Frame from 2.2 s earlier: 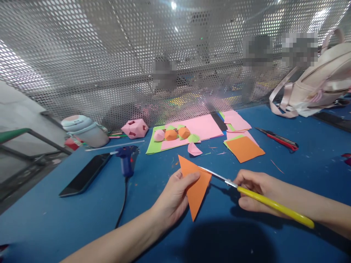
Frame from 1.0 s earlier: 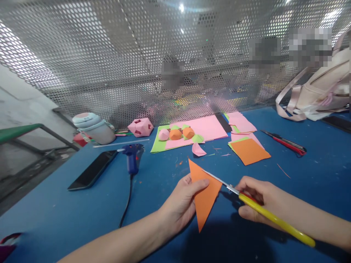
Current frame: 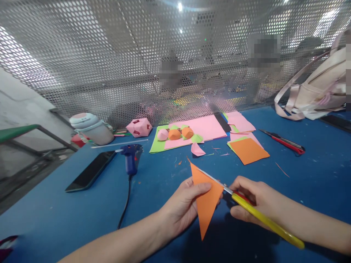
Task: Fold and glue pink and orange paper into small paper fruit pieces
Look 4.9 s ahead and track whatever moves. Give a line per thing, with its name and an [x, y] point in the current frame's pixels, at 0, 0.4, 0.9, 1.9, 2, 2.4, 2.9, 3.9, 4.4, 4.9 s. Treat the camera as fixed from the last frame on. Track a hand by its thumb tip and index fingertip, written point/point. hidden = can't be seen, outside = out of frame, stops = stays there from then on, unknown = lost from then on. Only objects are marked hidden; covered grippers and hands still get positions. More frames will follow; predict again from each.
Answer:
folded orange paper: [207, 199] [208, 198] [212, 202] [209, 195] [208, 193] [205, 188] [207, 178] [190, 156] [202, 169] [197, 164]
scissors with red and yellow handles: [243, 203] [244, 204] [243, 206] [250, 183] [251, 168] [251, 158] stops
left hand: [213, 186]/[216, 182] [207, 177]/[211, 175] [207, 177]/[212, 174] [205, 176]/[208, 173] [204, 174]/[205, 173] [201, 170]/[200, 168] [211, 182]/[207, 175] [190, 163]/[191, 161] [198, 172]/[198, 165] [192, 167]/[193, 160]
right hand: [229, 212]/[235, 202] [229, 212]/[236, 202] [226, 211]/[233, 203] [244, 187]/[244, 175] [252, 171]/[249, 162] [251, 163]/[249, 161] [215, 176]/[219, 185] [208, 190]/[201, 168] [212, 162]/[206, 156] [211, 164]/[214, 151]

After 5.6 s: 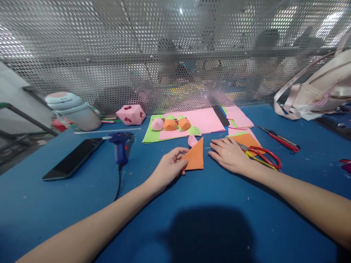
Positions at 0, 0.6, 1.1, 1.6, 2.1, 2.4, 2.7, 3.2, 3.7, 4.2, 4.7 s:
right hand: [211, 153]/[210, 147] [211, 144]/[211, 147] [209, 146]/[213, 150] [216, 144]/[218, 146] [239, 169]/[247, 173] [210, 167]/[204, 154] [209, 158]/[218, 145] [211, 149]/[211, 148] [210, 157]/[208, 152] [206, 155]/[213, 141] [205, 150]/[201, 153]

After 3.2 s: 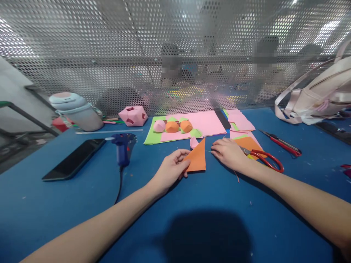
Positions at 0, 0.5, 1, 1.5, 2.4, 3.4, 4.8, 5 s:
folded orange paper: [197, 159] [197, 158] [198, 158] [199, 162] [205, 165] [202, 165] [199, 170] [197, 164]
left hand: [192, 161]/[193, 155] [192, 161]/[193, 155] [192, 161]/[193, 155] [194, 162]/[195, 156] [199, 177]/[202, 159] [196, 170]/[200, 159] [191, 169]/[194, 156] [193, 162]/[196, 154]
right hand: [213, 151]/[213, 151] [213, 159]/[210, 154] [209, 158]/[215, 143] [208, 152]/[204, 156] [214, 148]/[210, 155] [209, 169]/[201, 158] [204, 174]/[200, 167] [208, 167]/[205, 164]

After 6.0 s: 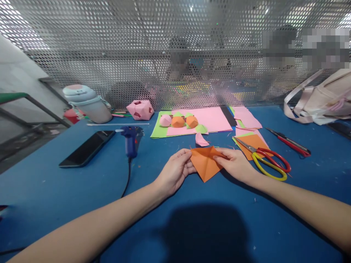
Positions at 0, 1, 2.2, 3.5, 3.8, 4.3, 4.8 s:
folded orange paper: [206, 162] [203, 163] [206, 178] [209, 170] stops
left hand: [194, 152]/[194, 156] [189, 147]/[193, 150] [191, 166]/[192, 170] [192, 161]/[193, 164] stops
right hand: [217, 157]/[208, 151] [217, 163]/[206, 161] [218, 174]/[213, 178] [218, 169]/[207, 168] [218, 172]/[208, 170] [216, 173]/[207, 171] [216, 177]/[210, 177]

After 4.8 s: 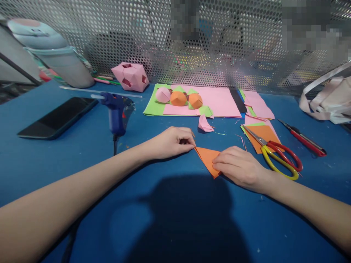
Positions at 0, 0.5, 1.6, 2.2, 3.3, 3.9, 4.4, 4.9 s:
left hand: [193, 147]/[194, 150] [194, 147]/[194, 150] [193, 138]/[197, 140] [207, 177]/[211, 159] [203, 155]/[205, 156] [208, 163]/[208, 166] [215, 190]/[210, 190] [221, 203]/[211, 194]
right hand: [221, 170]/[214, 169] [222, 171]/[214, 171] [220, 190]/[218, 176] [220, 194]/[218, 177] [221, 175]/[217, 175] [223, 174]/[216, 177] [228, 173]/[226, 177] [208, 170]/[193, 153]

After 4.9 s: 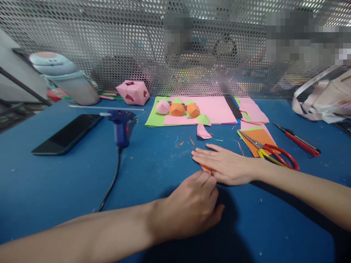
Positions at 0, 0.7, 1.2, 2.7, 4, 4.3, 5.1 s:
folded orange paper: [207, 168] [217, 165] [209, 167] [225, 153] [210, 170] stops
left hand: [222, 207]/[212, 198] [223, 205]/[212, 200] [222, 204]/[213, 197] [207, 156]/[201, 140] [214, 160]/[217, 165] [213, 158]/[213, 165] [212, 159]/[212, 163]
right hand: [208, 175]/[193, 159] [262, 178]/[244, 165] [215, 176]/[198, 160] [224, 163]/[226, 161] [239, 169]/[231, 174] [276, 159]/[268, 153] unknown

